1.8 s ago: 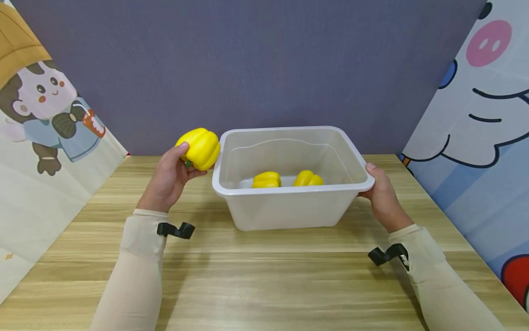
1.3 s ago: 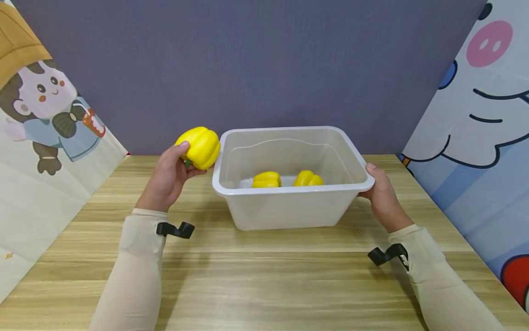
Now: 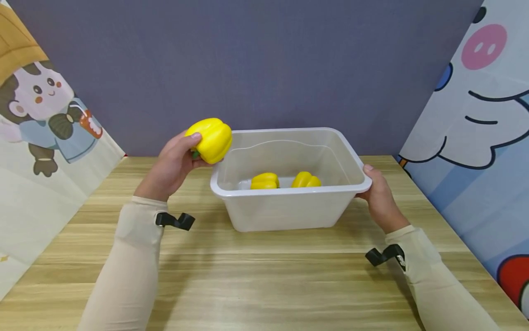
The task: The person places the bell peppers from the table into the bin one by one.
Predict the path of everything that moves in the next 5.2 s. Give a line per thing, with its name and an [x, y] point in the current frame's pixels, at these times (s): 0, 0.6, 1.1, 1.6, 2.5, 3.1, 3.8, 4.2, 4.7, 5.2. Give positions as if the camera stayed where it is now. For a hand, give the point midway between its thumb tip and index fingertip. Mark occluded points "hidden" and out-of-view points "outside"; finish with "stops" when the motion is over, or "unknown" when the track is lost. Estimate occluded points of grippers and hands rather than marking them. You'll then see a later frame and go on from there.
yellow bell pepper: [210, 141] [218, 145] [226, 146] [233, 149] [245, 156] [253, 158] [262, 144] [265, 140] [273, 137] [278, 137]
left hand: [209, 133] [217, 139] [225, 140] [234, 144] [249, 152] [258, 155] [268, 140] [271, 135] [278, 132] [283, 133]

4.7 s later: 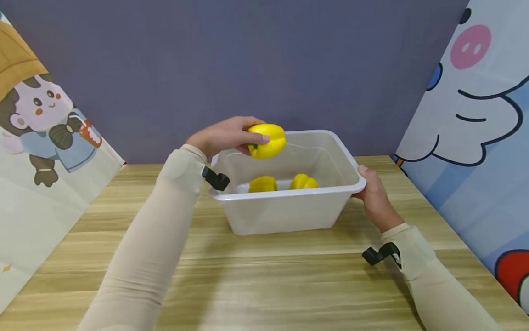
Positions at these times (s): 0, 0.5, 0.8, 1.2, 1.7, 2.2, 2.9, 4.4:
yellow bell pepper: [266, 141] [271, 141] [272, 144] [274, 146] [281, 142] [283, 147] [281, 155] [280, 163]
left hand: [271, 136] [276, 137] [277, 139] [279, 141] [287, 137] [288, 143] [288, 153] [288, 160]

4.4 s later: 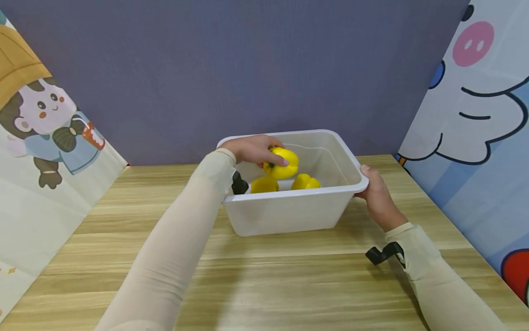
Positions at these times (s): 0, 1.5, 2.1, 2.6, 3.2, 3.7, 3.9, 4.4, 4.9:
yellow bell pepper: [281, 163] [292, 186] stops
left hand: [290, 160] [287, 148] [286, 149] [287, 153] [286, 142] [281, 136] [273, 136] [243, 129] [218, 129]

